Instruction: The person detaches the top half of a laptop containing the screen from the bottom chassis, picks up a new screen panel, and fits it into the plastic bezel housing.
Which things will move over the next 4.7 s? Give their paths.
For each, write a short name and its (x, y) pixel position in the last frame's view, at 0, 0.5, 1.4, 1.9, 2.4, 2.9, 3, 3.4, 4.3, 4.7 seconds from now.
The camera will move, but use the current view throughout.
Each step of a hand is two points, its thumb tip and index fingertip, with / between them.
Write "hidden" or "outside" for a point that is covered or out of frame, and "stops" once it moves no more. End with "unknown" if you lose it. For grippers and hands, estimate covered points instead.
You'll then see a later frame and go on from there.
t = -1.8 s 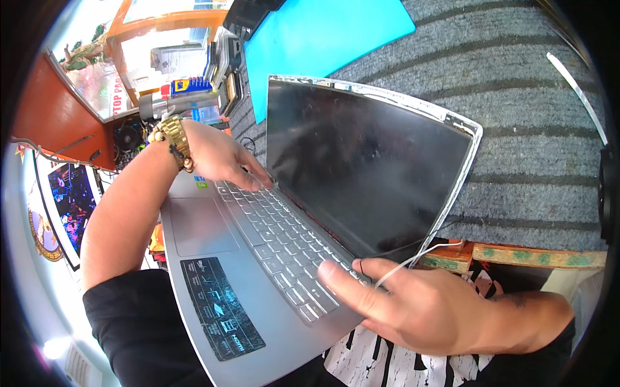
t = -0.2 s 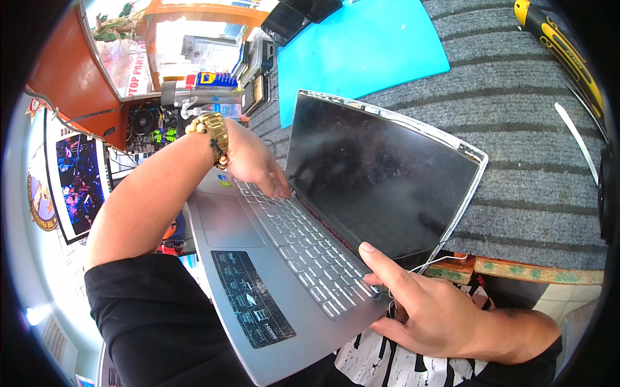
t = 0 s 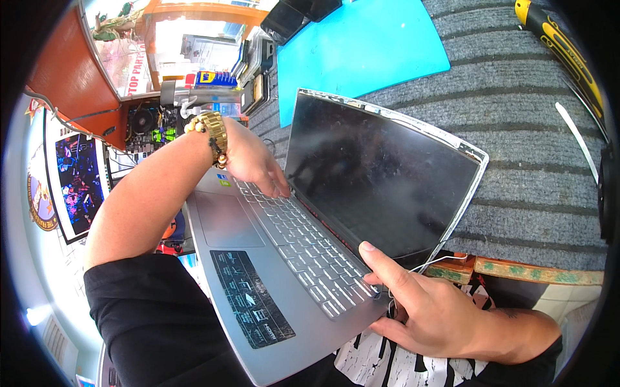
right hand: (372, 329)/(371, 243) (373, 330)/(371, 244) (375, 330)/(370, 246) (374, 329)/(371, 245) (373, 330)/(369, 245) (375, 329)/(364, 254) (374, 327)/(364, 257) (370, 326)/(362, 257) (372, 330)/(361, 262) (377, 332)/(363, 288)

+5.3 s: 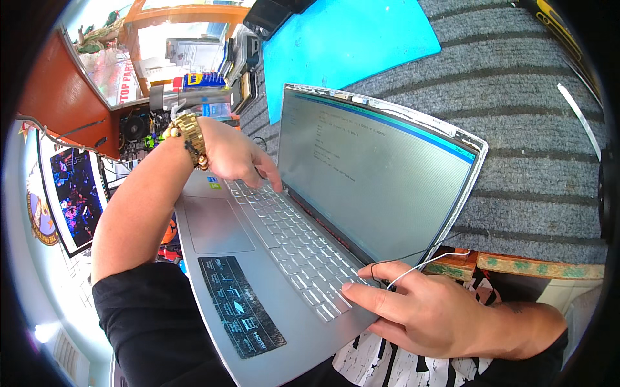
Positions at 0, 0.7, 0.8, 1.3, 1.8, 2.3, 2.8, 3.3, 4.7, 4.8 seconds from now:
silver laptop: (315, 227) (317, 229) (317, 229) (291, 242) (274, 234) (266, 238) (264, 235) (262, 235) (286, 198) (284, 199)
left hand: (257, 188)/(273, 189) (264, 186)/(276, 182) (266, 185)/(276, 182) (266, 183)/(281, 178) (142, 99)/(160, 100) (243, 191)/(243, 183) (267, 183)/(273, 174) (267, 180)/(267, 174) (232, 175)/(255, 177) (231, 157)/(255, 163)
right hand: (381, 330)/(351, 293) (376, 328)/(358, 289) (374, 334)/(357, 291) (342, 351)/(298, 326) (355, 335)/(317, 315) (355, 331)/(316, 315) (351, 333)/(312, 319) (348, 334)/(312, 317) (368, 338)/(399, 293) (367, 341)/(394, 298)

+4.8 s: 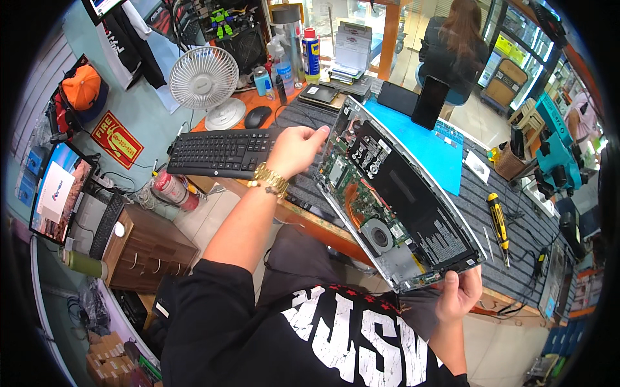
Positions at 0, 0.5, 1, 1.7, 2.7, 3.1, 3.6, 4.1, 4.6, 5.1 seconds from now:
silver laptop: (393, 196) (395, 196) (395, 198) (396, 198) (404, 201) (398, 204) (398, 209) (394, 210) (390, 208) (367, 195)
thin black charger cable: (295, 113) (293, 110) (291, 138) (277, 133) (296, 135) stops
left hand: (326, 130)/(321, 149) (325, 126)/(323, 142) (253, 114)/(258, 126) (208, 126)/(194, 125) (331, 142)/(338, 151) (325, 140)/(334, 142) (321, 139)/(332, 141) (319, 137)/(330, 139) (317, 136)/(328, 138) (314, 135)/(323, 136)
right hand: (452, 272)/(455, 256) (455, 269)/(456, 254) (455, 272)/(456, 257) (454, 271)/(452, 263) (458, 266)/(457, 251) (439, 272)/(467, 237) (430, 277)/(470, 239) (421, 283)/(438, 265) (407, 306)/(425, 283) (413, 299)/(423, 292)

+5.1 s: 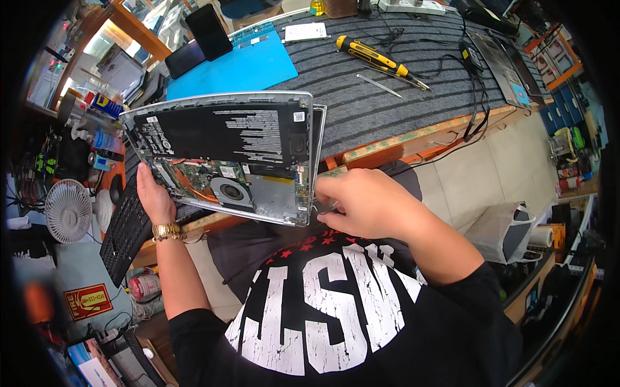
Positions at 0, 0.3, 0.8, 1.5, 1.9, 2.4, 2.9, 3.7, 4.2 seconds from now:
silver laptop: (228, 158) (229, 158) (234, 152) (237, 125) (237, 126) (241, 127) (248, 138) (254, 142) (237, 156)
left hand: (141, 167)/(152, 157) (143, 165)/(155, 156) (146, 168)/(157, 158) (164, 177)/(179, 171) (162, 178)/(178, 172) (168, 175)/(178, 165) (183, 173)/(186, 165) (191, 183)/(195, 186) (198, 207)/(189, 186)
right hand: (329, 217)/(334, 201) (330, 229)/(344, 223) (322, 214)/(335, 215) (351, 133)/(363, 140) (356, 134)/(356, 130) (348, 127)/(338, 113) (349, 123)/(338, 114) (352, 118)/(344, 108) (357, 95)/(350, 74)

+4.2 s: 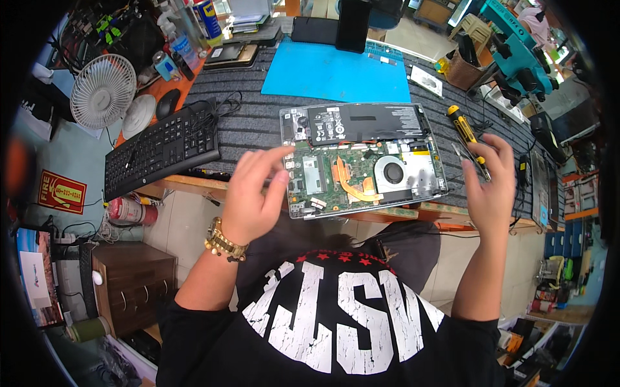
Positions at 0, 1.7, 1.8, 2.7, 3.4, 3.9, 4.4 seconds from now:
left hand: (288, 178)/(292, 152) (323, 217)/(330, 175) (323, 218)/(330, 175) (323, 216)/(327, 177) stops
right hand: (468, 168)/(473, 152) (334, 214)/(334, 212) (334, 214)/(334, 212) (333, 208)/(333, 211) (334, 209)/(333, 210) (333, 208)/(333, 211) (331, 211)/(331, 215)

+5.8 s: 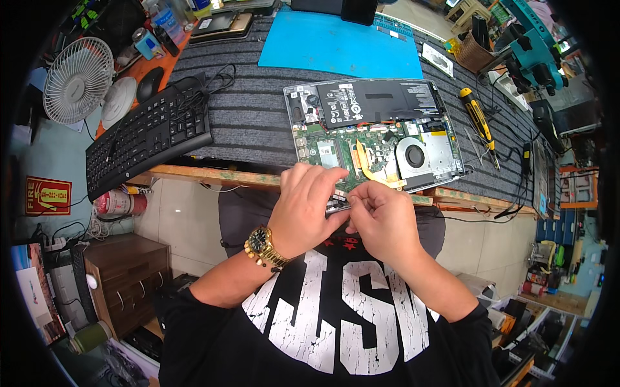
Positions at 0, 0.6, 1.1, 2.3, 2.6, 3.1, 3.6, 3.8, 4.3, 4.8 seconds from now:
silver laptop: (371, 138) (371, 138) (371, 138) (373, 138) (373, 137) (383, 131) (382, 135) stops

